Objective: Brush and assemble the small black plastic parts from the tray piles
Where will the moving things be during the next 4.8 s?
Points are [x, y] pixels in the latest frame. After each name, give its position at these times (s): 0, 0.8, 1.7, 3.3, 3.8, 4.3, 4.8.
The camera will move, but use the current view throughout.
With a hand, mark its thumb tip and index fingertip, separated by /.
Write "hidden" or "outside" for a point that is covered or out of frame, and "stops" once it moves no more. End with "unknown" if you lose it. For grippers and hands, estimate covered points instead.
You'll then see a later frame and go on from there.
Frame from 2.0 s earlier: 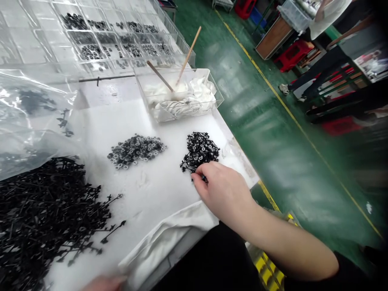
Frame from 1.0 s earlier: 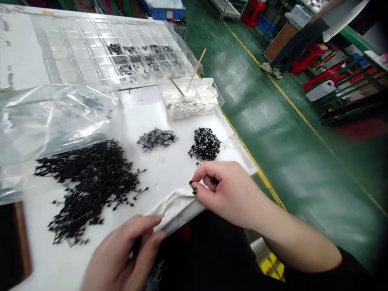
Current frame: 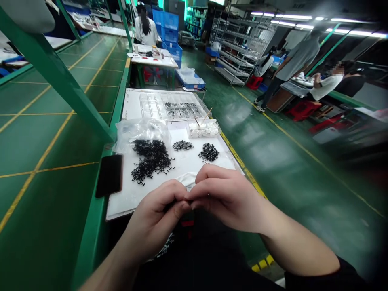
thin blue-handled brush: hidden hidden [209, 169] hidden [207, 153] hidden hidden
small black plastic stem part: hidden [187, 192] [183, 181] hidden hidden [154, 193] [168, 196]
left hand: [188, 200]/[193, 209] [183, 199]/[190, 200] [182, 186]/[182, 187] unknown
right hand: [193, 205]/[186, 202] [190, 191]/[195, 193] [247, 162]/[248, 160] unknown

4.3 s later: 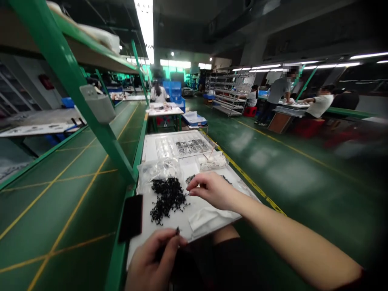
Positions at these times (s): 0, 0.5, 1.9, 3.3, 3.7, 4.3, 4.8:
thin blue-handled brush: hidden hidden hidden hidden hidden [236, 201] [224, 209]
small black plastic stem part: [178, 231] [191, 232] hidden hidden hidden hidden hidden
small black plastic stem part: hidden hidden hidden hidden hidden [199, 236] [204, 229]
left hand: [178, 234]/[180, 238] [190, 239]/[195, 240] [175, 228]/[175, 219] unknown
right hand: [189, 194]/[187, 193] [190, 236]/[189, 230] [218, 187]/[221, 184] [201, 236]/[196, 234] [205, 240]/[198, 243] [262, 178]/[273, 173] [242, 185]/[247, 183]

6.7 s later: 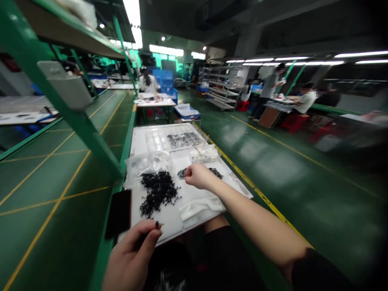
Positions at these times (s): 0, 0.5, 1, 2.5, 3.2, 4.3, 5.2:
thin blue-handled brush: hidden hidden hidden hidden hidden [207, 209] [232, 181]
small black plastic stem part: [158, 225] [178, 233] [181, 233] hidden hidden hidden hidden
small black plastic stem part: hidden hidden hidden [184, 237] hidden [177, 232] [174, 234]
left hand: [158, 230]/[157, 230] [176, 241]/[179, 236] [172, 243]/[181, 241] [178, 233]/[182, 234] [181, 235]/[188, 236] [174, 235]/[177, 235] [170, 236]/[173, 237]
right hand: [185, 182]/[187, 182] [179, 237]/[177, 232] [178, 244]/[176, 233] [184, 249]/[190, 240] [185, 236]/[179, 235] [238, 191]/[243, 190] [255, 167]/[264, 163]

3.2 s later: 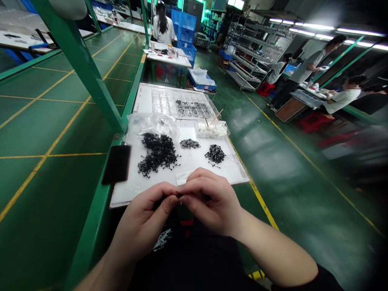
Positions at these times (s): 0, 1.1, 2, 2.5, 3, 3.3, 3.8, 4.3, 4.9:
thin blue-handled brush: hidden [211, 179] [249, 157] hidden hidden hidden hidden hidden hidden
small black plastic stem part: hidden [174, 191] [170, 192] [170, 197] [165, 191] [171, 189] [184, 195] [184, 194] [197, 179]
left hand: [177, 195]/[185, 198] [171, 193]/[173, 195] [167, 194]/[169, 195] [166, 199]/[168, 200] [162, 193]/[162, 195] [166, 190]/[170, 193] [177, 198]/[185, 199] [177, 200]/[186, 201] [168, 185]/[167, 186]
right hand: [183, 198]/[177, 195] [256, 169]/[263, 169] [289, 147]/[308, 143] [192, 149]/[197, 148] [190, 147]/[195, 145] [194, 154]/[190, 155] [183, 195]/[185, 191] [181, 196]/[182, 190] [200, 174]/[201, 176]

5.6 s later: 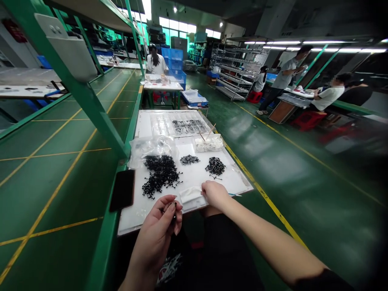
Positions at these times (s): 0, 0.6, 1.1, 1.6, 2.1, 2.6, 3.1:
thin blue-handled brush: [234, 195] hidden hidden hidden hidden hidden [212, 193]
small black plastic stem part: hidden hidden [187, 215] [188, 215] [187, 212] [185, 210] [183, 207]
left hand: [180, 203]/[175, 199] [181, 204]/[180, 199] [179, 204]/[180, 204] [188, 217]/[191, 211] [191, 220]/[196, 220] [191, 225]/[199, 230] [180, 208]/[182, 212]
right hand: [201, 193]/[204, 193] [184, 212]/[182, 211] [192, 217]/[191, 213] [195, 220]/[197, 216] [196, 216]/[202, 217] [194, 225]/[200, 224] [236, 166]/[241, 162]

